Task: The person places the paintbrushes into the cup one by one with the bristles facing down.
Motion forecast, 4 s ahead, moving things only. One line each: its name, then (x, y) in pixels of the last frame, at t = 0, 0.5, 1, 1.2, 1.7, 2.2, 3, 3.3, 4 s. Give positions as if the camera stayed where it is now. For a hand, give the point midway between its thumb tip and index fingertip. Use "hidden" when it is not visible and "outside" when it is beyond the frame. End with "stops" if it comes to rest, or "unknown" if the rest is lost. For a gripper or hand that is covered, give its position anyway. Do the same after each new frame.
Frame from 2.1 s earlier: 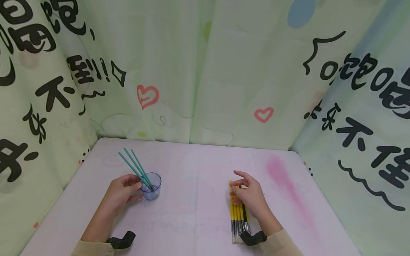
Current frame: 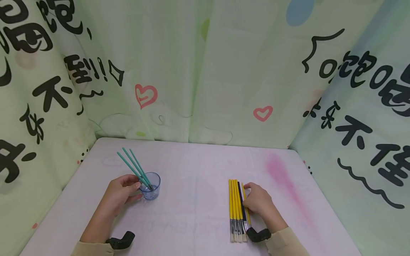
thin yellow paintbrush: (247, 207) (244, 203) (233, 197) (227, 193) (212, 187) (193, 177) (173, 159) (167, 153) (157, 163)
right hand: (250, 194) (247, 191) (236, 181) (230, 177) (216, 171) (199, 162) (182, 145) (177, 141) (163, 152)

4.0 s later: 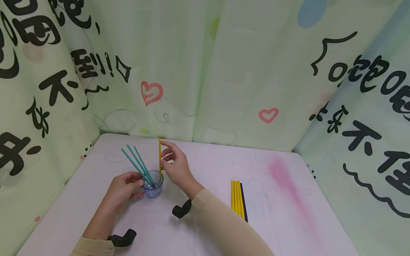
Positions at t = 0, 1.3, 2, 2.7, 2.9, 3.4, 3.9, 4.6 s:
thin yellow paintbrush: (160, 161) (146, 165) stops
right hand: (167, 151) (175, 162) (189, 168) (209, 171) (214, 173) (227, 176) (244, 179) (251, 193)

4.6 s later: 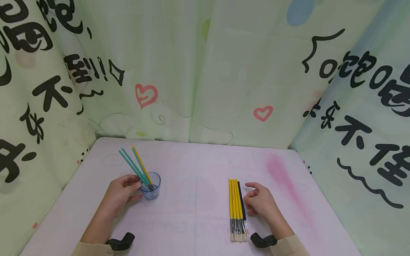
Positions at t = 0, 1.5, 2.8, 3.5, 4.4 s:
thin black paintbrush: (243, 206) (246, 205) (241, 198) (227, 189) (207, 181)
right hand: (249, 190) (250, 193) (244, 184) (230, 176) (212, 169)

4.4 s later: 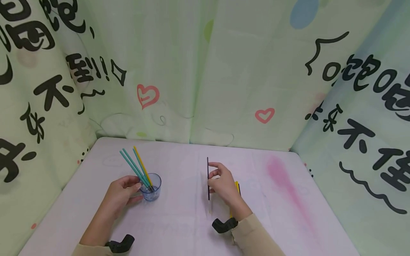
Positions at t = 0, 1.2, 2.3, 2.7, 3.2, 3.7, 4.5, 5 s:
thin black paintbrush: (208, 183) (184, 170) (161, 157) (158, 161) (154, 167) (146, 169) stops
right hand: (213, 171) (192, 158) (170, 147) (165, 150) (161, 156) (160, 162) (180, 165) (192, 169)

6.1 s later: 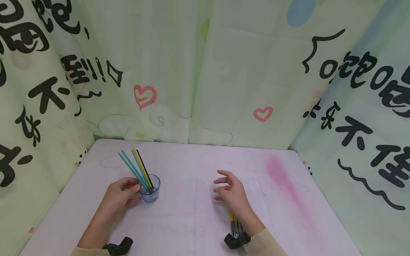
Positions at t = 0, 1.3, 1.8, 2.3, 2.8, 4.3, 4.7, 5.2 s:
thin dark purple paintbrush: (242, 208) (242, 208) (242, 208) (242, 208) (243, 210) (238, 202) (229, 193) (214, 185)
right hand: (222, 177) (248, 188) (248, 194) (248, 197) (245, 197) (239, 188) (231, 179) (217, 169)

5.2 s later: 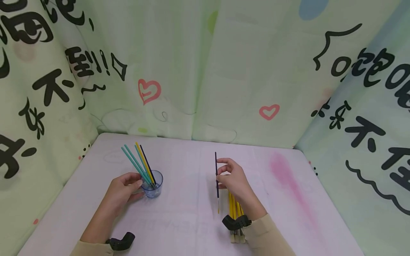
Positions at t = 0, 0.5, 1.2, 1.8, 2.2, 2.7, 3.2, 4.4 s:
thin dark purple paintbrush: (217, 183) (199, 172) (179, 162) (170, 154) (163, 159) (160, 164) (150, 164) (150, 164)
right hand: (221, 167) (205, 157) (188, 149) (180, 143) (172, 147) (167, 152) (165, 156) (182, 160)

